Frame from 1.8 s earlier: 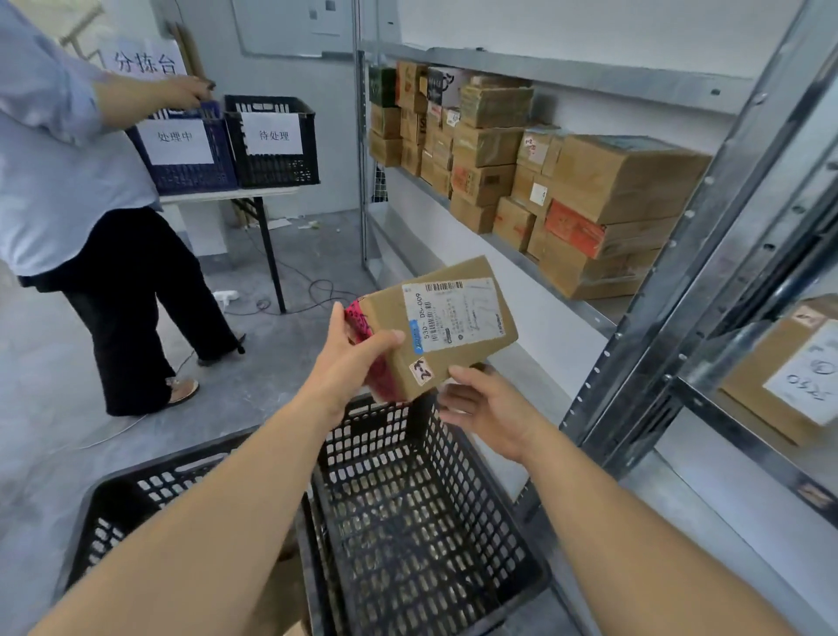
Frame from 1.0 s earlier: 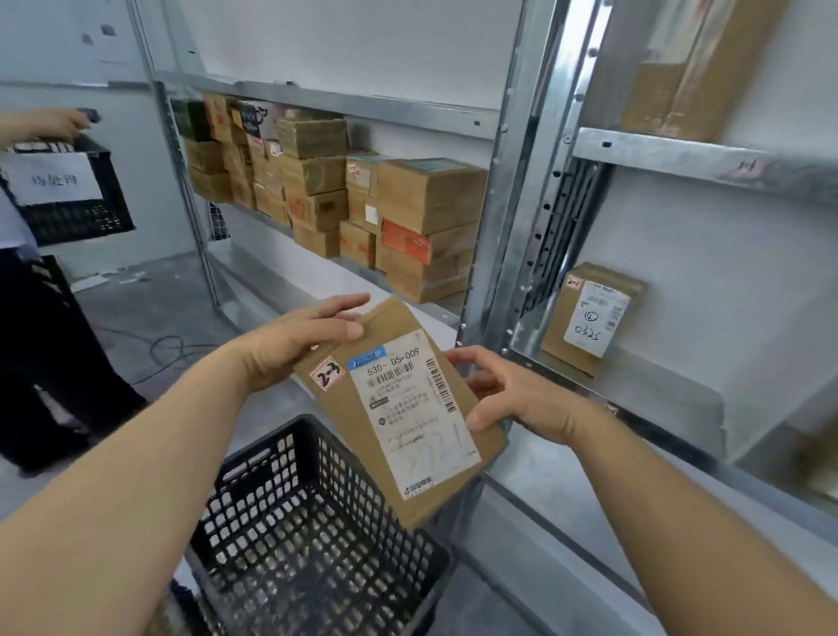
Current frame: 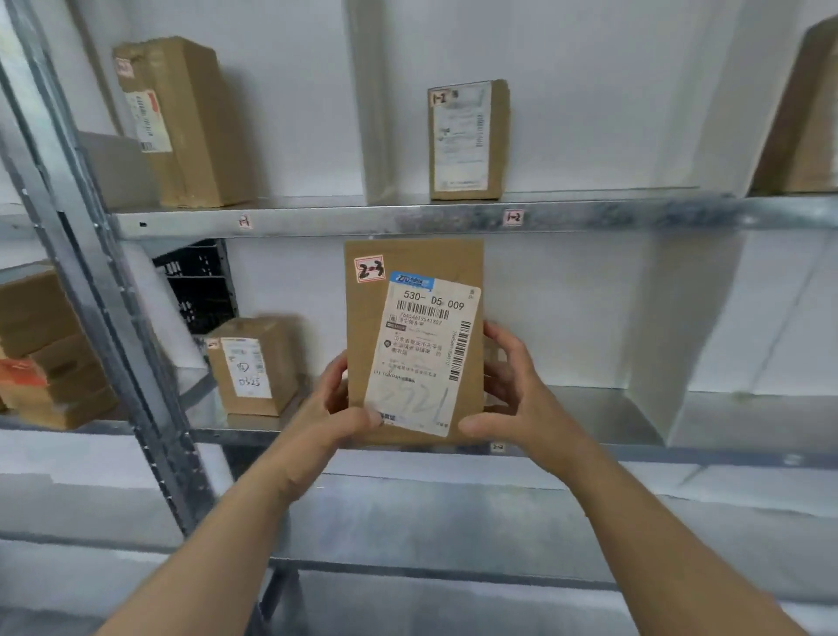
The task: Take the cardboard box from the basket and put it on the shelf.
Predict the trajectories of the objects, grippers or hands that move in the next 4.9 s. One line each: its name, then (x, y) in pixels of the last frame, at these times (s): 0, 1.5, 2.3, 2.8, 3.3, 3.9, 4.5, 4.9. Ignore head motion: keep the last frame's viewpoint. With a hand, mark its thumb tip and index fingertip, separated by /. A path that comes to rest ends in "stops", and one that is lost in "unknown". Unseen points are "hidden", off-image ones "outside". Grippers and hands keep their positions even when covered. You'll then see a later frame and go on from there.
cardboard box with pink tape, labeled 2-3: (415, 338) outside outside (733, 352) (669, 388) (658, 388) stops
left hand: (385, 423)/(379, 356) outside outside/(792, 322) (765, 356)/(756, 347) (710, 402)/(691, 382) (753, 429)/(711, 402) (736, 557)/(681, 533) outside
right hand: (455, 428)/(476, 320) outside outside outside (754, 425)/(747, 370) (806, 434)/(788, 396) (757, 518)/(717, 475) (668, 623)/(616, 573)

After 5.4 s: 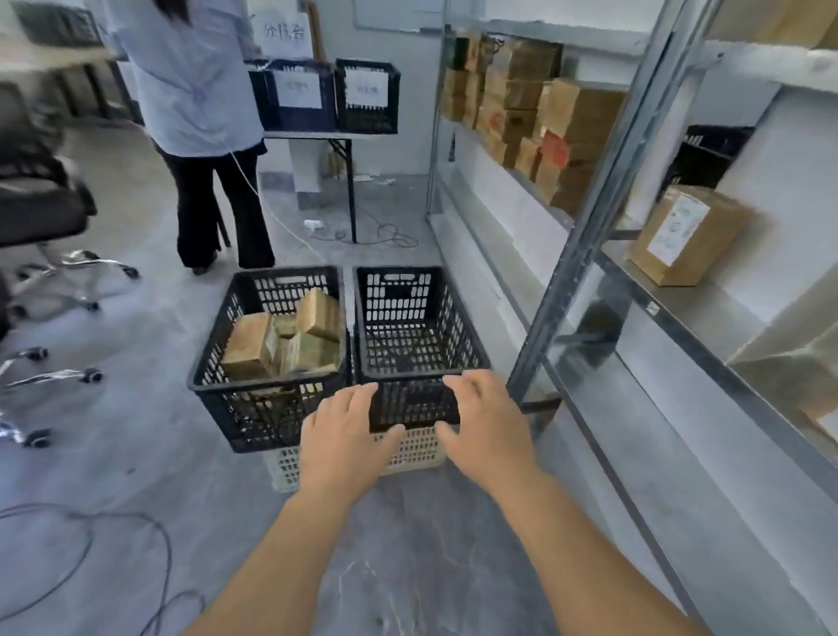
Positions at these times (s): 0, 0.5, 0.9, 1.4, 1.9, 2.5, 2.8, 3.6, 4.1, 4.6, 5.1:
tall taped cardboard box with red print, labeled 1-2: (250, 345) (250, 345) (250, 345) (250, 345) (250, 345) (257, 341) (260, 342) (260, 248) (294, 215) (329, 203) (436, 200)
left hand: (401, 416)/(373, 374) (315, 353)/(289, 330) (300, 299)/(277, 287) (260, 305)/(239, 298) (251, 323)/(233, 314) (272, 342)/(240, 330) (271, 345)/(240, 333) (239, 242)/(239, 246) (253, 208)/(257, 225) (281, 173)/(299, 174) (370, 156)/(386, 175)
right hand: (436, 416)/(445, 370) (339, 336)/(339, 308) (330, 282)/(330, 265) (297, 293)/(298, 280) (280, 314)/(280, 305) (295, 324)/(294, 318) (297, 322)/(295, 316) (263, 242)/(271, 238) (291, 221)/(300, 221) (350, 207)/(380, 207) (431, 213)/(456, 222)

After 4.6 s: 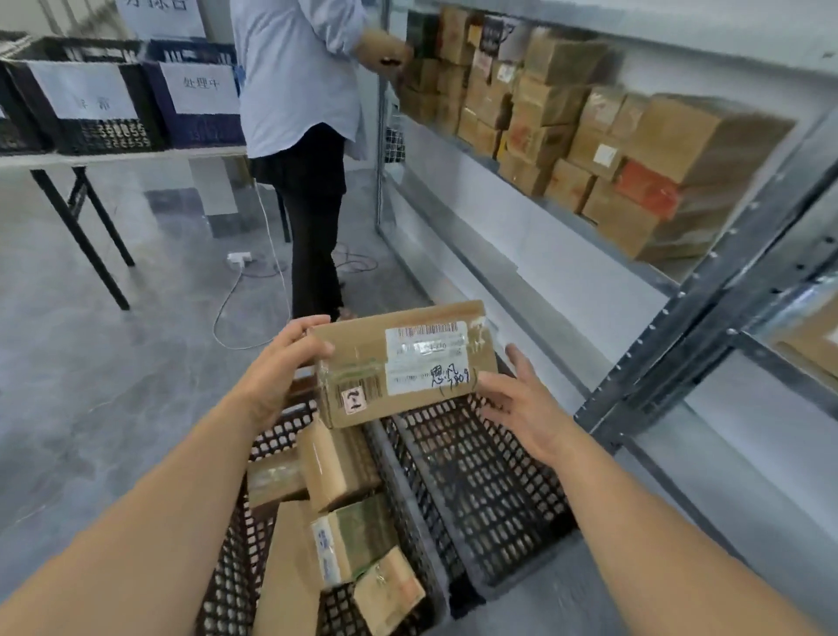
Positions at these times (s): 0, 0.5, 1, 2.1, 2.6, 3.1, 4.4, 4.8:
tall taped cardboard box with red print, labeled 1-2: (405, 362) (630, 356) outside hidden hidden hidden hidden hidden
left hand: (333, 352)/(342, 323) (588, 347)/(519, 312) outside unknown
right hand: (467, 383)/(486, 348) (688, 423)/(665, 388) outside unknown

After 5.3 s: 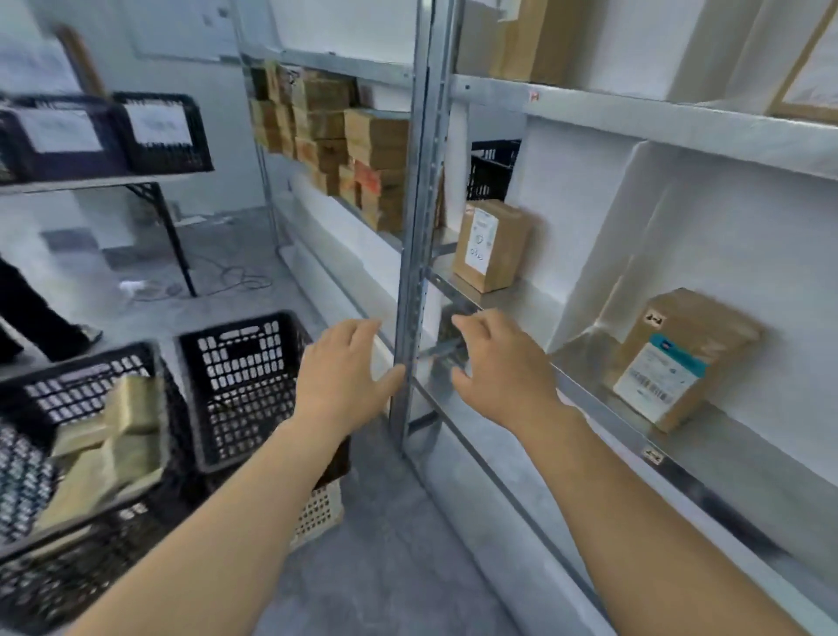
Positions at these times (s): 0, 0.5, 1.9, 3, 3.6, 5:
cardboard box with green tape, labeled 1-3: (131, 460) (131, 460) (131, 460) (57, 447) outside (126, 252)
left hand: (403, 361)/(376, 314) (108, 399)/(79, 362) (57, 440)/(35, 440) (19, 443)/(37, 441) outside (40, 273)/(107, 247)
right hand: (455, 361)/(456, 315) (173, 380)/(175, 331) (114, 416)/(116, 406) (66, 407)/(99, 407) outside/(39, 361) (104, 300)/(146, 257)

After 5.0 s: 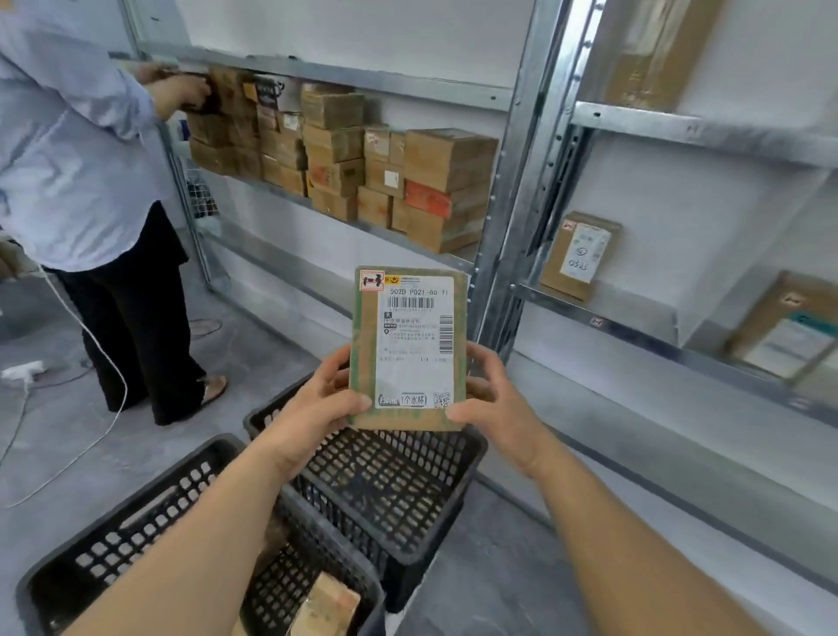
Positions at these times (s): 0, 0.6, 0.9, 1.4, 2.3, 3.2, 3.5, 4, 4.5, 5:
cardboard box with green tape, labeled 1-3: (409, 349) outside outside outside outside outside outside outside outside hidden
left hand: (372, 405)/(369, 348) outside/(768, 386) outside outside outside outside outside outside outside outside
right hand: (443, 414)/(451, 349) outside outside outside outside unknown

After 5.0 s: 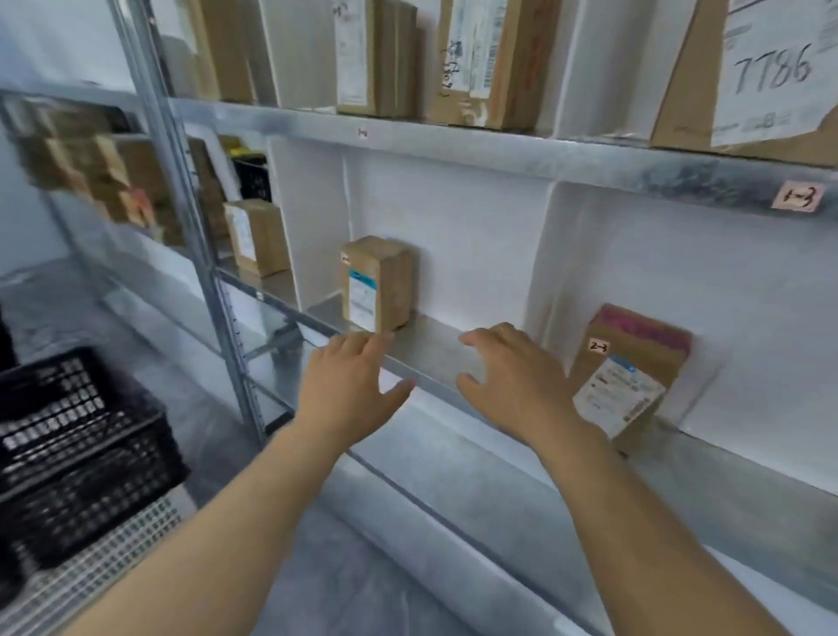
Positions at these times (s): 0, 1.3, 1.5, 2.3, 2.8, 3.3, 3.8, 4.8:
left hand: (417, 371)/(393, 324) outside outside outside outside outside outside outside
right hand: (456, 364)/(457, 324) outside outside outside outside outside outside outside

